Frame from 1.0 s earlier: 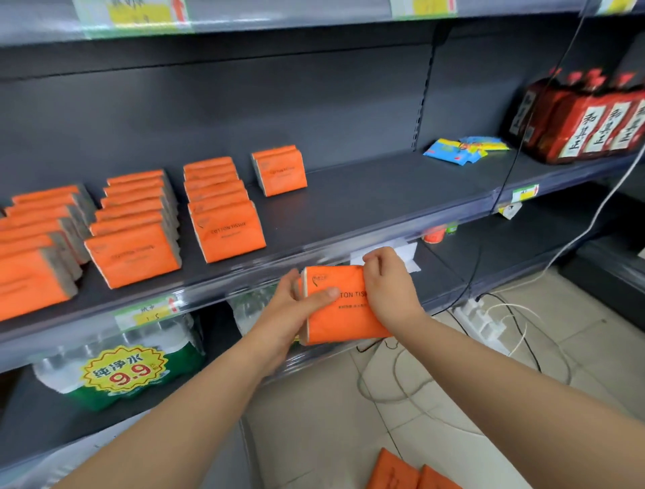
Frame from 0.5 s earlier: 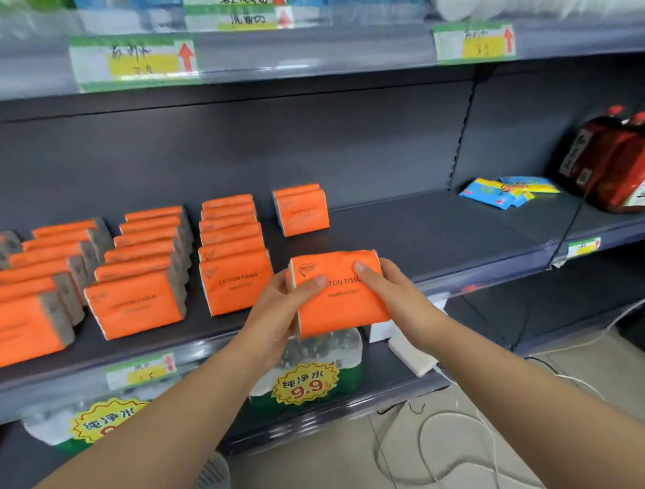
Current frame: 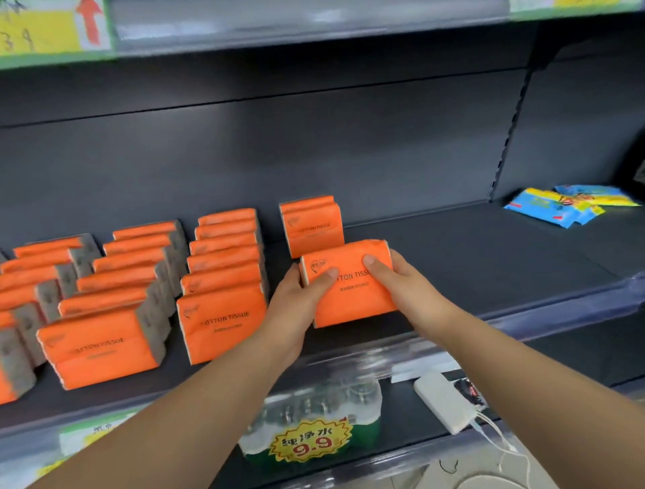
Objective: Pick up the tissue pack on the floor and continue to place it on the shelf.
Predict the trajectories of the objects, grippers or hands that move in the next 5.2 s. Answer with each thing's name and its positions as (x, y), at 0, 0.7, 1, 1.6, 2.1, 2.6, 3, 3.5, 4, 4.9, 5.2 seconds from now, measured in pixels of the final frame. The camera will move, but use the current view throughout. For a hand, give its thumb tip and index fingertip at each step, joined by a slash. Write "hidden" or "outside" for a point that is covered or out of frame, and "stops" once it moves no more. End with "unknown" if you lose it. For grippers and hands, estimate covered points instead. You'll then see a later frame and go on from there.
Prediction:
pair of orange tissue packs: (349, 282) (324, 247) (322, 250) (323, 252) (323, 246) stops
left hand: (336, 268)/(329, 258) (312, 242)/(307, 224) (312, 246)/(306, 227) (310, 248)/(298, 234) (314, 238)/(296, 211) (328, 287)/(326, 240) (361, 380)/(356, 310) outside outside outside outside
right hand: (364, 253)/(359, 249) (337, 233)/(336, 218) (334, 240)/(335, 220) (337, 240)/(341, 224) (345, 235)/(352, 208) (356, 296)/(369, 252) (384, 387)/(401, 317) outside outside outside outside

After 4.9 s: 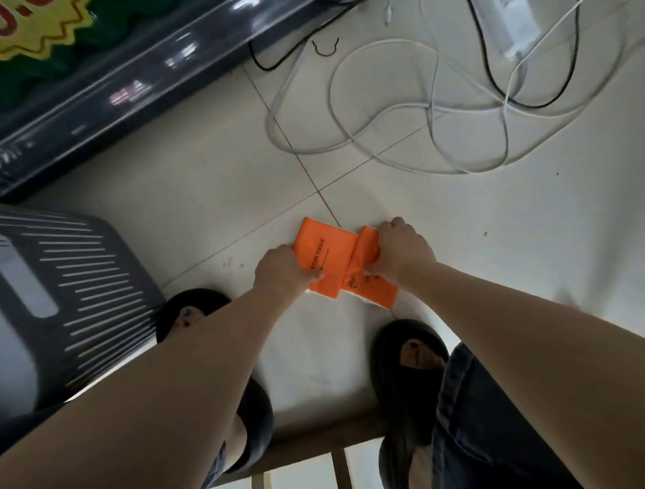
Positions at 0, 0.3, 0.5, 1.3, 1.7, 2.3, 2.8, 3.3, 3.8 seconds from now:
orange tissue pack: (324, 256) (316, 258) (302, 251) hidden hidden hidden hidden hidden hidden
left hand: (324, 271)/(296, 262) (303, 267)/(285, 266) (287, 259)/(269, 259) outside unknown
right hand: (363, 267)/(380, 234) (371, 256)/(384, 248) (364, 254)/(386, 248) (201, 4)/(258, 33) unknown

